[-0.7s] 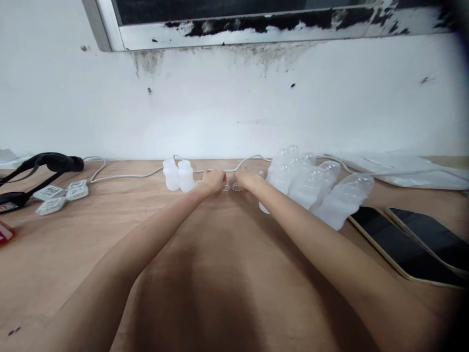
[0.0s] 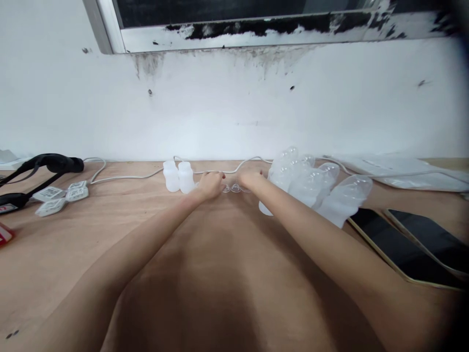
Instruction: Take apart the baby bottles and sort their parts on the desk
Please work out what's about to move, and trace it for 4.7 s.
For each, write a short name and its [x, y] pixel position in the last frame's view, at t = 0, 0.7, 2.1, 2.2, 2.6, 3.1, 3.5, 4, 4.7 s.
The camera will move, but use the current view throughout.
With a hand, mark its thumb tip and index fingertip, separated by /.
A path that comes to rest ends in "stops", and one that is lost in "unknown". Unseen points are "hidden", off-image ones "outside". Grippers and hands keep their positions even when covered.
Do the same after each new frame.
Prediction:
frosted baby bottle body: [277, 183] [273, 194] [180, 235] [180, 235] [181, 234] [187, 228] [215, 218] [212, 221] [161, 192]
translucent screw ring: hidden hidden [199, 212] [199, 211] [202, 212] [205, 210] [226, 215] [225, 218] [238, 227]
clear silicone nipple: hidden hidden [209, 203] [209, 202] [212, 201] [214, 202] [235, 214] [234, 216] [244, 222]
left hand: [224, 184]/[224, 178] [175, 182]/[173, 169] [200, 236]/[199, 223] [200, 235]/[199, 222] [202, 237]/[202, 221] [205, 235]/[205, 210] [216, 225]/[212, 209] [217, 239]/[217, 213] [172, 193]/[164, 184]
right hand: [243, 186]/[243, 178] [276, 182]/[273, 166] [257, 187]/[254, 181] [255, 186]/[252, 179] unknown

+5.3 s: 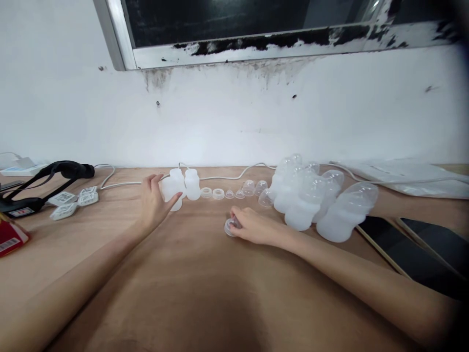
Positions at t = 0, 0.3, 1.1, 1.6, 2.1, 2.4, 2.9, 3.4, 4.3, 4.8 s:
frosted baby bottle body: [302, 209] [302, 209] [302, 209] [302, 209] [302, 209] [238, 228] [227, 224] [187, 241] [222, 230] [219, 231]
clear domed bottle cap: [314, 188] [314, 188] [314, 188] [314, 188] [314, 179] [254, 217] [243, 218] [254, 203] [254, 198] [254, 198]
translucent screw ring: [231, 228] [218, 216] [219, 202] stops
translucent screw ring: hidden hidden hidden hidden hidden hidden hidden [208, 221] [230, 226] [234, 232]
clear silicone nipple: [235, 224] [221, 211] [231, 198] [232, 197] [233, 201] stops
clear silicone nipple: hidden hidden hidden hidden hidden hidden hidden [218, 215] [233, 224] [242, 229]
left hand: [180, 195]/[166, 178] [221, 227]/[224, 207] [218, 207]/[222, 201] [216, 206]/[220, 198] [225, 221]/[227, 205] [253, 232]/[246, 212] [250, 238]/[238, 215] [225, 228]/[224, 219] [232, 242]/[222, 214] [231, 248]/[221, 224]
right hand: [231, 225]/[236, 222] [222, 216]/[221, 212] [232, 203]/[235, 198] [235, 200]/[238, 191] [296, 198]/[307, 185] [240, 224]/[243, 211] [237, 225]/[235, 212] [257, 215]/[249, 201] [227, 220]/[228, 222] [233, 235]/[238, 230]

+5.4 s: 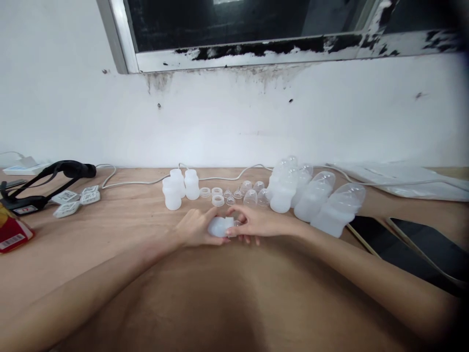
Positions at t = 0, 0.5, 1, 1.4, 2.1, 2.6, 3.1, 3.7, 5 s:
frosted baby bottle body: [218, 227] [214, 226] [216, 220] [216, 221] [215, 222] [197, 199] [190, 193] stops
translucent screw ring: [229, 227] [229, 225] [229, 219] [230, 221] [231, 217] [241, 227] [239, 227] [223, 225] hidden
clear silicone nipple: [238, 224] [238, 221] [237, 218] [239, 219] [239, 216] [246, 225] [242, 224] [228, 221] [237, 197]
left hand: [227, 240]/[218, 218] [224, 237]/[217, 217] [226, 231]/[215, 213] [227, 236]/[217, 216] [227, 234]/[221, 216] [207, 204]/[196, 189] [195, 193]/[188, 178] [225, 232]/[220, 208] [211, 205]/[214, 202]
right hand: [227, 232]/[228, 224] [241, 238]/[222, 223] [235, 215]/[239, 226] [237, 227]/[238, 227] [244, 222]/[238, 217] [251, 229]/[249, 224] [243, 228]/[245, 222] [227, 224]/[228, 220] [237, 199]/[243, 194]

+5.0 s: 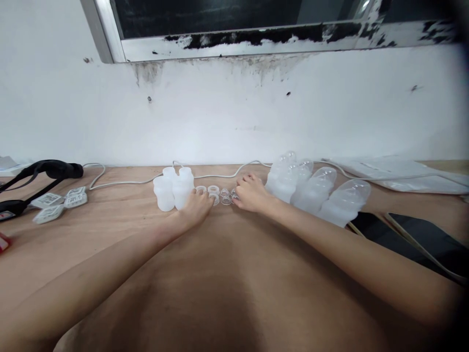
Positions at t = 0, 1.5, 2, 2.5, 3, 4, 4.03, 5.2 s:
frosted baby bottle body: [282, 190] [282, 190] [282, 193] [281, 195] [216, 232] [207, 236] [212, 236] [206, 228]
clear domed bottle cap: [289, 167] [289, 167] [290, 167] [291, 167] [256, 225] [269, 205] stops
translucent screw ring: hidden hidden hidden hidden [243, 227] [218, 233] [222, 233] [229, 221]
clear silicone nipple: hidden hidden hidden hidden hidden [229, 231] [233, 233] [239, 220]
left hand: [207, 205]/[210, 202] [225, 205]/[225, 201] [227, 214]/[232, 206] [217, 251]/[227, 231] [251, 241]/[244, 219] [211, 246]/[218, 220] [216, 247]/[223, 221] [212, 241]/[210, 217]
right hand: [234, 198]/[241, 193] [235, 199]/[239, 190] [259, 184]/[262, 167] [286, 182]/[291, 167] [246, 225]/[239, 213] [246, 210]/[247, 202] [241, 216]/[240, 211] [239, 225]/[236, 218]

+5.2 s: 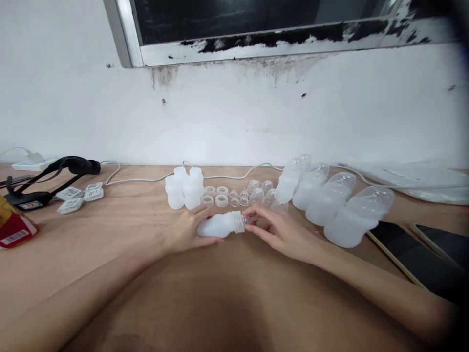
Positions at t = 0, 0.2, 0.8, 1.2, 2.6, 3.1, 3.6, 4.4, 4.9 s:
frosted baby bottle body: [215, 227] [185, 221] [170, 202] stops
frosted baby bottle body: [351, 224] [351, 224] [351, 224] [351, 224] [351, 224] [347, 225] [332, 245] [205, 245] [208, 236]
clear domed bottle cap: [377, 199] [377, 199] [377, 199] [377, 199] [377, 199] [373, 207] [369, 216] [284, 221] [262, 208]
translucent screw ring: [237, 222] [240, 226] [230, 230] [230, 231] [227, 211] stops
translucent screw ring: hidden hidden hidden hidden hidden hidden hidden [226, 242] [226, 230]
clear silicone nipple: [248, 221] [248, 225] [233, 228] [234, 229] [238, 206] [238, 210] stops
clear silicone nipple: hidden hidden hidden hidden hidden hidden hidden [238, 240] [238, 225]
left hand: [219, 241]/[218, 217] [191, 226]/[186, 213] [176, 211]/[167, 195] [184, 211]/[182, 198] [224, 218]/[227, 203] [220, 227]/[225, 211] [234, 244]/[236, 215] [215, 257]/[219, 235] [214, 249]/[216, 223]
right hand: [247, 226]/[244, 219] [251, 229]/[249, 221] [233, 230]/[240, 227] [232, 230]/[239, 227] [236, 212]/[242, 209] [319, 185]/[347, 172] [319, 217]/[341, 208] [269, 242]/[261, 212] [260, 216]/[259, 202]

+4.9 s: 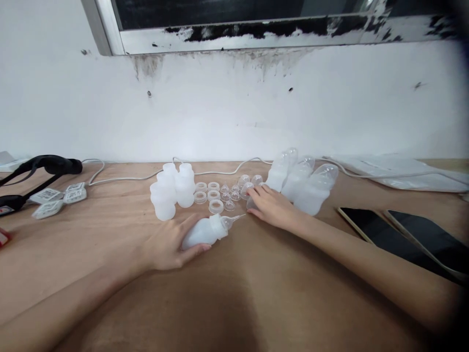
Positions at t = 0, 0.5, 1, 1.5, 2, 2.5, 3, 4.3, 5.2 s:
frosted baby bottle body: [200, 234] [216, 230] [206, 224] [207, 227] [182, 205] stops
frosted baby bottle body: [310, 197] [310, 197] [310, 197] [310, 197] [310, 197] [310, 197] [310, 197] [310, 197] [238, 241]
clear domed bottle cap: [327, 174] [327, 174] [327, 174] [327, 174] [327, 174] [327, 174] [327, 174] [327, 174] [263, 233]
translucent screw ring: [218, 226] [234, 229] [223, 221] [237, 214] [238, 230] [225, 227] [226, 229] [202, 208] [202, 209]
clear silicone nipple: [230, 221] [231, 220] [232, 220] [246, 213] [243, 227] [230, 223] [231, 221] [242, 206] [242, 206]
left hand: [207, 246]/[208, 219] [222, 242]/[220, 216] [214, 239]/[212, 212] [211, 237]/[212, 211] [188, 208]/[177, 186] [227, 241]/[224, 212] [221, 234]/[213, 229] [197, 216]/[202, 214] [257, 252]/[252, 228]
right hand: [251, 210]/[250, 196] [229, 226]/[228, 236] [242, 247]/[234, 231] [249, 220]/[244, 209] [243, 229]/[245, 223] [227, 227]/[231, 221] [230, 219]/[233, 222] [276, 194]/[278, 179] [250, 241]/[257, 227]

